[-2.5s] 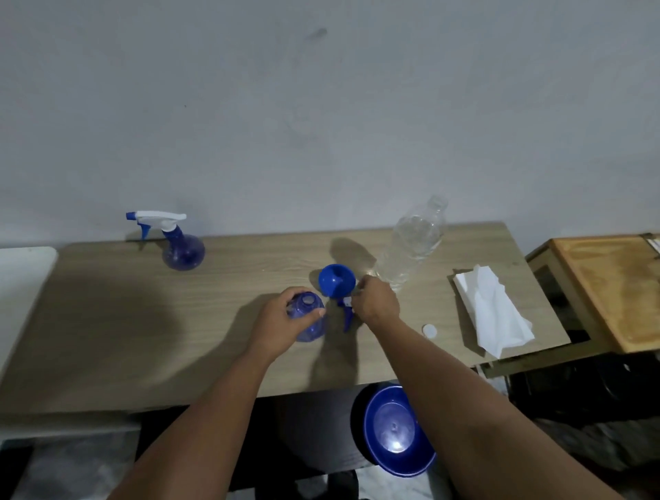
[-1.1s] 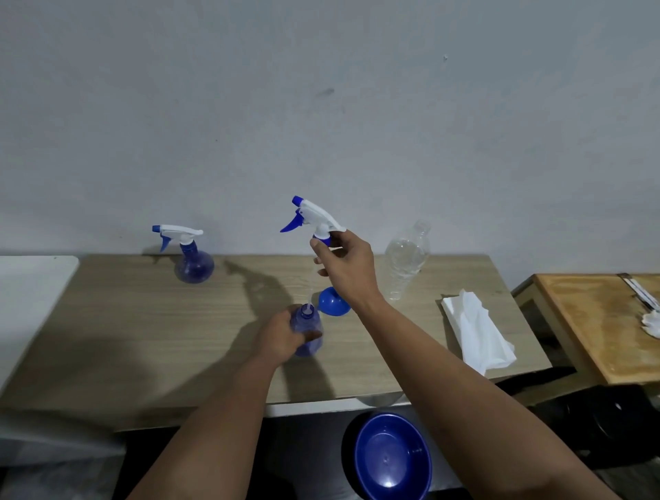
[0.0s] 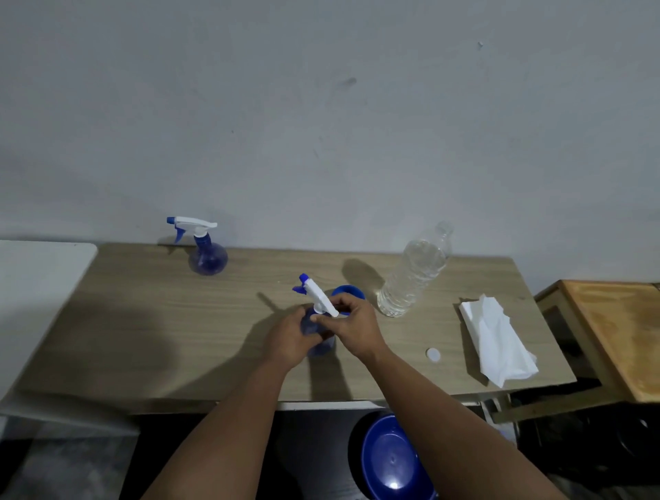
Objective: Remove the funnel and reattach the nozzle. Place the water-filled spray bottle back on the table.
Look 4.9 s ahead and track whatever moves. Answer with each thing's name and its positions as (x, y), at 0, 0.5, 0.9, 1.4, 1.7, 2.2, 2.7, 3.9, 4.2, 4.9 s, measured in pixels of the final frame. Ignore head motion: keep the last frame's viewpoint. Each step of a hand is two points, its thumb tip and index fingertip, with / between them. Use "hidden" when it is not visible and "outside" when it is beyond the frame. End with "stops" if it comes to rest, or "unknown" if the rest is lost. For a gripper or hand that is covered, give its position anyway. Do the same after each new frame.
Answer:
tall translucent blue spray bottle: (319, 333) (320, 334) (317, 333) (318, 333) (318, 332) (321, 344) (299, 413) (296, 470) (297, 470) (284, 414)
white spray nozzle with dark blue trigger: (318, 296) (325, 296) (321, 296) (323, 296) (322, 295) (324, 300) (288, 343) (251, 398) (253, 396) (249, 342)
left hand: (324, 337)/(321, 314) (326, 332)/(323, 317) (324, 334)/(322, 314) (320, 334)/(322, 312) (323, 330)/(321, 312) (315, 334)/(317, 339) (282, 403)/(266, 381) (189, 391)/(152, 375) (187, 388)/(152, 373) (212, 375)/(197, 352)
right hand: (314, 322)/(322, 310) (317, 321)/(327, 305) (321, 321)/(324, 304) (321, 323)/(329, 312) (317, 318)/(317, 304) (303, 311)/(326, 287) (281, 356)/(273, 358) (243, 406)/(267, 410) (242, 404)/(268, 409) (239, 349)/(257, 354)

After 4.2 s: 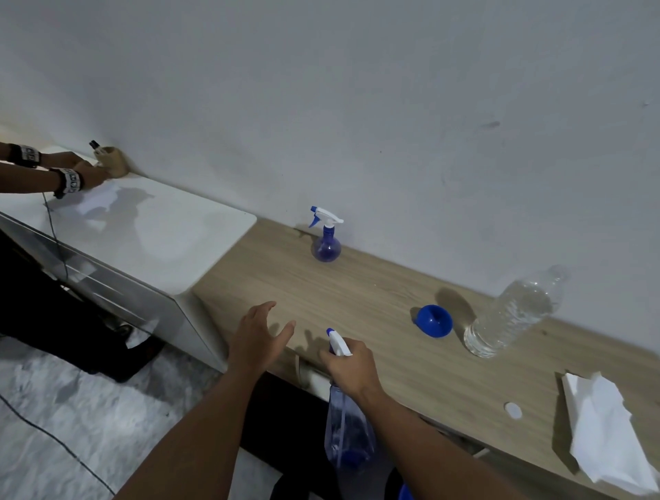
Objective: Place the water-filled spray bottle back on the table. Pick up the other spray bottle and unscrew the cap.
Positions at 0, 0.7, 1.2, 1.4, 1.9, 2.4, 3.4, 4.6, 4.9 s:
tall translucent blue spray bottle: (349, 429) (351, 383) (368, 271) (371, 248) (365, 250) stops
white spray nozzle with dark blue trigger: (338, 343) (346, 306) (367, 213) (370, 198) (365, 217) stops
small round dark blue spray bottle: (327, 247) (327, 247) (327, 247) (327, 247) (327, 247) (327, 247) (389, 341) (406, 361) (407, 361)
white spray nozzle with lighter blue trigger: (326, 218) (326, 218) (326, 218) (326, 218) (326, 218) (326, 218) (396, 306) (426, 335) (426, 335)
left hand: (292, 323)/(274, 304) (310, 325)/(304, 305) (378, 290)/(364, 266) (376, 258)/(363, 238) (363, 251)/(357, 244) (323, 261)/(314, 252) (384, 331)/(392, 329) (407, 362)/(412, 361) (404, 362)/(413, 357)
right hand: (326, 352)/(345, 363) (336, 312)/(347, 322) (358, 220)/(362, 226) (364, 220)/(373, 214) (365, 234)/(367, 230) (348, 266)/(343, 265) (387, 322)/(400, 323) (413, 352)/(425, 342) (418, 356)/(425, 342)

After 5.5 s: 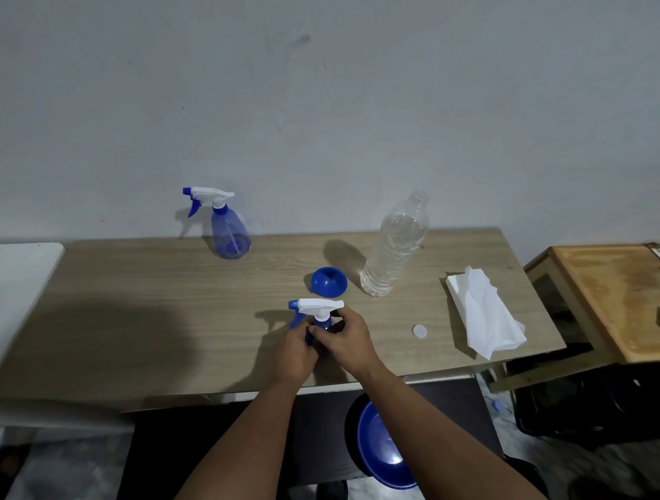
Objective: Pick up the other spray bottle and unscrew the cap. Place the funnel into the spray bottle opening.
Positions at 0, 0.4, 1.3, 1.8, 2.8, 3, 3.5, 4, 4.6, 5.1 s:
white spray nozzle with lighter blue trigger: (316, 308) (345, 278) (357, 318) (365, 314) stops
blue plastic funnel: (328, 281) (328, 281) (328, 281) (327, 281) (334, 287) (327, 299) (318, 300) (319, 301) (315, 308) (321, 297)
left hand: (315, 339)/(318, 329) (331, 336)/(323, 329) (323, 335)/(313, 314) (324, 335)/(315, 320) (325, 333)/(314, 333) (324, 333)/(316, 331) (322, 336)/(313, 341) (321, 336)/(315, 337) (310, 338)/(311, 339) (317, 324)/(318, 326)
right hand: (313, 332)/(317, 312) (331, 302)/(330, 293) (365, 329)/(370, 330) (333, 269)/(342, 261) (347, 279)/(348, 292) (339, 289)/(341, 303) (330, 289)/(333, 306) (333, 289)/(334, 310) (298, 340)/(318, 287) (300, 324)/(323, 277)

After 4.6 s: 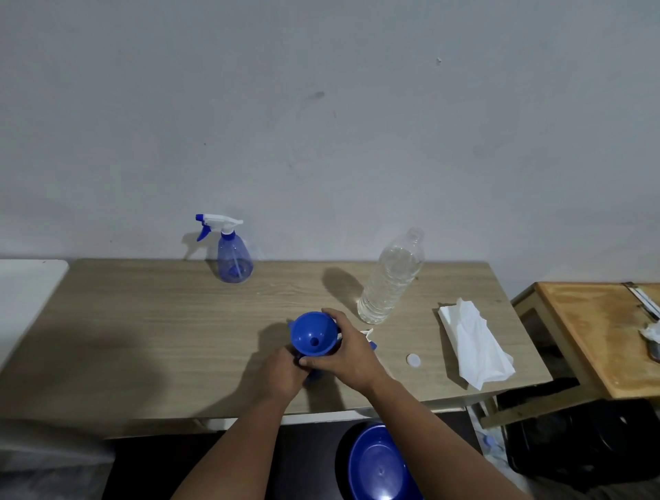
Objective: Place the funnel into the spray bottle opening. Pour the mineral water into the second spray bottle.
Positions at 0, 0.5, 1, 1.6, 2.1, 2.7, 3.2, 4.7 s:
small round dark blue spray bottle: (310, 367) (315, 357) (312, 354) (319, 352) (324, 351) (319, 355) (316, 360) (313, 367)
large clear plastic water bottle: (392, 277) (392, 277) (392, 277) (395, 278) (394, 273) (407, 277) (387, 335) (400, 408)
left hand: (310, 363)/(310, 365) (317, 350)/(318, 352) (321, 368)/(309, 348) (322, 352)/(310, 342) (327, 349)/(313, 353) (323, 352)/(309, 347) (320, 360)/(306, 352) (313, 364)/(306, 355)
right hand: (300, 365)/(320, 313) (302, 349)/(325, 304) (324, 340)/(351, 298) (380, 280)/(418, 256) (379, 268)/(403, 261) (391, 269)/(417, 258) (376, 322)/(382, 295) (371, 380)/(365, 369)

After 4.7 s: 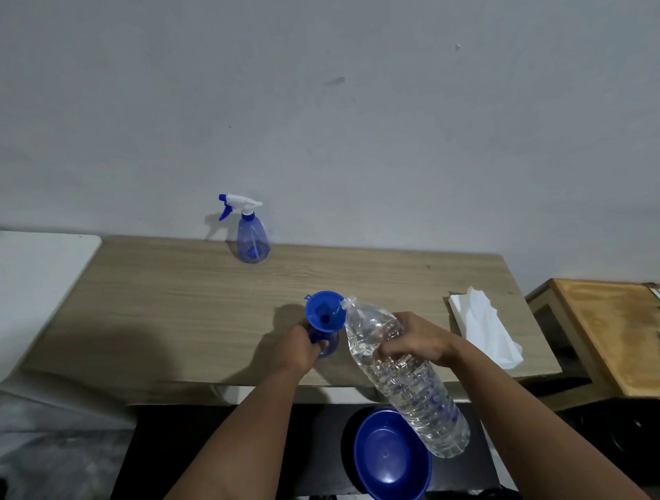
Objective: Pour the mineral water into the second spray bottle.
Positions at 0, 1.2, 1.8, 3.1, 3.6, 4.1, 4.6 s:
large clear plastic water bottle: (405, 378) (410, 385) (411, 386) (420, 301) (407, 253) (401, 262) (402, 258)
right hand: (379, 353)/(373, 343) (375, 359)/(377, 355) (377, 361)/(379, 357) (415, 282)/(423, 267) (398, 241)/(417, 237) (387, 262)/(418, 246) (369, 308)/(375, 295)

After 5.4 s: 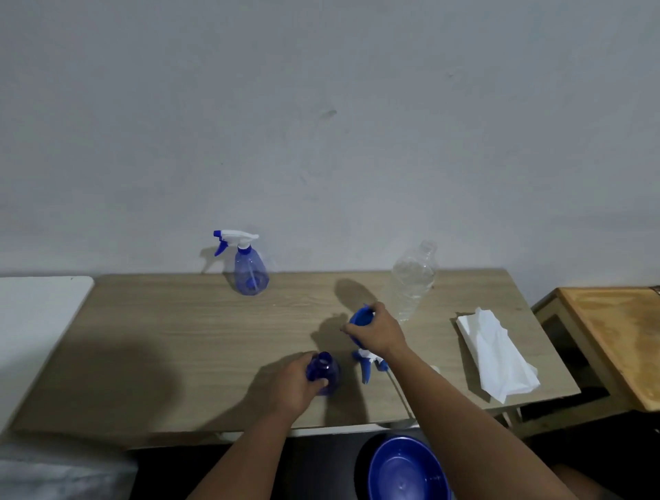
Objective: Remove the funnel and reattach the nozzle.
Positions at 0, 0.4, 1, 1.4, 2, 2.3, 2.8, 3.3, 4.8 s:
small round dark blue spray bottle: (323, 373) (321, 372) (322, 375) (321, 381) (319, 386) (319, 384) (316, 388) stops
white spray nozzle with lighter blue trigger: (369, 359) (369, 359) (371, 360) (377, 348) (336, 313) (321, 343) (312, 364) (313, 368) (318, 370)
blue plastic funnel: (362, 321) (348, 321) (323, 358) stops
left hand: (326, 383)/(325, 360) (323, 385)/(319, 360) (323, 385)/(322, 361) (325, 389)/(319, 372) (323, 397)/(314, 382) (321, 396)/(316, 374) (317, 391)/(314, 375) (318, 393)/(309, 386) (318, 392)/(314, 374)
right hand: (343, 327)/(364, 309) (334, 330)/(357, 313) (376, 368)/(385, 373) (384, 348)/(383, 357) (340, 318)/(338, 316) (327, 353)/(327, 349) (315, 379)/(316, 368) stops

